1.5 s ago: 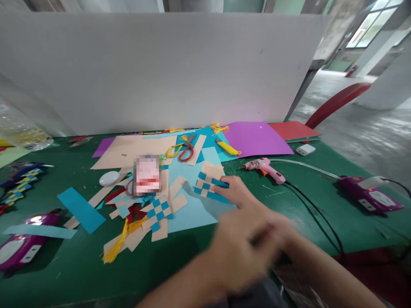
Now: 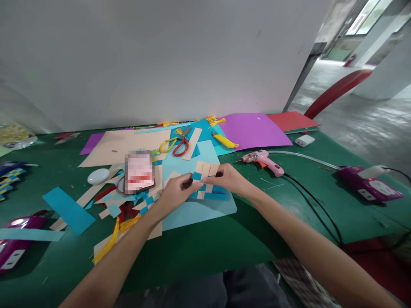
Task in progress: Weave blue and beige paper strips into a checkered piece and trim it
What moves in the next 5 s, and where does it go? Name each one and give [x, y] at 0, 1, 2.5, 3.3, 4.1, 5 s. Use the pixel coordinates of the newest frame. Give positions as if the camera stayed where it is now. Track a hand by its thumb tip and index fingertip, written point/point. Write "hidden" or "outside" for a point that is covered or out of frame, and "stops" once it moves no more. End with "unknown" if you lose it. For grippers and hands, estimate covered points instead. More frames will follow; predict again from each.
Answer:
blue and beige woven paper piece: [206, 180] [206, 179] [194, 169] stops
left hand: [201, 184]/[195, 188] [202, 188]/[190, 190] [193, 174]/[190, 174] [195, 176]/[192, 169] [193, 175]/[190, 180] [199, 182]/[197, 181]
right hand: [203, 181]/[209, 185] [205, 179]/[220, 182] [206, 180]/[211, 186] [208, 175]/[211, 180] [210, 178]/[217, 183] [209, 178]/[214, 182]

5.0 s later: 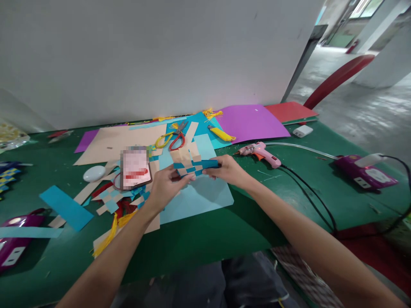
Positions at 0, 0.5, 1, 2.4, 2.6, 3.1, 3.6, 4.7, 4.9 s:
blue and beige woven paper piece: [189, 163] [184, 168] [184, 167] [191, 158] [191, 159] [190, 158] [185, 163] [181, 164] [181, 165]
left hand: [194, 176]/[192, 175] [190, 179]/[192, 179] [191, 179]/[192, 180] [191, 170]/[184, 183] [191, 171]/[186, 182] [188, 170]/[181, 179] [193, 176]/[194, 171] [192, 173]/[192, 173] [194, 178]/[193, 178]

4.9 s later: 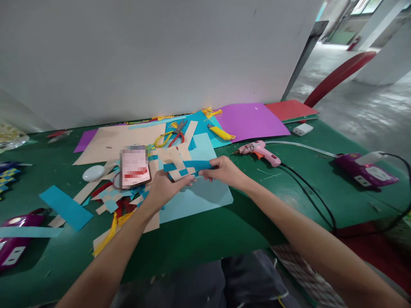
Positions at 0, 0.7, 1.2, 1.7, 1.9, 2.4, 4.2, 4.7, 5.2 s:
blue and beige woven paper piece: [180, 164] [180, 163] [183, 163] [183, 163] [184, 164] [185, 165] [193, 161] [199, 160] [199, 160]
left hand: [193, 177]/[192, 177] [194, 176]/[193, 179] [194, 176]/[193, 182] [195, 176]/[193, 182] [194, 177]/[193, 182] [195, 178]/[194, 182] [192, 175]/[190, 177] [196, 187]/[186, 164] [194, 186]/[185, 166]
right hand: [199, 174]/[210, 179] [198, 174]/[208, 179] [203, 167]/[220, 170] [202, 169]/[216, 172] [201, 168]/[211, 174] [202, 170]/[206, 174] [202, 171]/[211, 175] stops

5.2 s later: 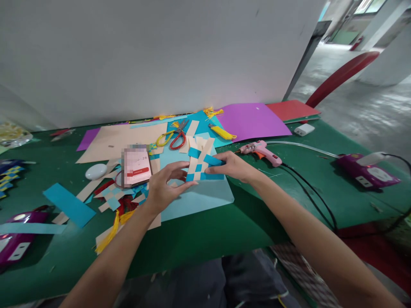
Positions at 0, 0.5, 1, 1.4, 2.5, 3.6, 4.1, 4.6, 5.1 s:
left hand: [196, 184]/[187, 165] [196, 183]/[185, 163] [196, 181]/[185, 164] [195, 179]/[186, 162] [189, 171]/[182, 160] [194, 171]/[189, 181] [194, 172]/[188, 181] [195, 171]/[186, 181] [196, 173]/[190, 179]
right hand: [206, 172]/[212, 174] [206, 171]/[211, 173] [205, 171]/[209, 173] [205, 170]/[213, 173] [203, 169]/[206, 177] [209, 162]/[209, 167] stops

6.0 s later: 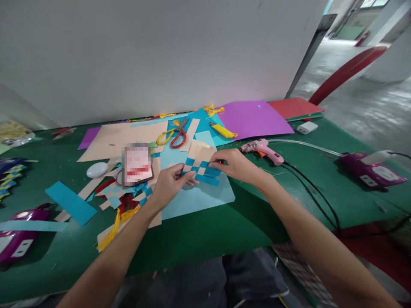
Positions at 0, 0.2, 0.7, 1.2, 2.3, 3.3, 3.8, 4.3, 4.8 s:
blue and beige woven paper piece: [200, 163] [200, 164] [201, 164] [199, 163] [200, 183] [199, 179] stops
left hand: [196, 173]/[183, 180] [195, 172]/[181, 180] [193, 169]/[186, 179] [194, 168]/[185, 179] [193, 198]/[196, 172] [193, 199]/[195, 174] [194, 197]/[194, 179] [202, 194]/[207, 178] [197, 186]/[202, 176]
right hand: [210, 164]/[214, 169] [211, 164]/[214, 169] [209, 166]/[211, 169] [203, 181]/[215, 181] [205, 181]/[203, 177] [204, 193]/[203, 182] [208, 192]/[204, 184] [218, 191]/[211, 188] [222, 189]/[212, 187]

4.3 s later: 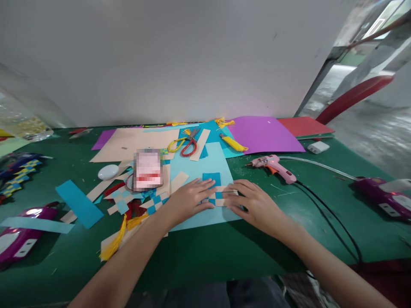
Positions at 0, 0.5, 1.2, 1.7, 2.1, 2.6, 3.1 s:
left hand: [214, 207]/[219, 190] [210, 198]/[215, 188] [208, 206]/[217, 198] [205, 207]/[213, 203] [226, 201]/[227, 180] [223, 208]/[229, 186] [227, 206]/[231, 196]
right hand: [231, 206]/[223, 201] [235, 204]/[225, 200] [236, 207]/[225, 204] [237, 206]/[225, 205] [235, 207]/[229, 208] stops

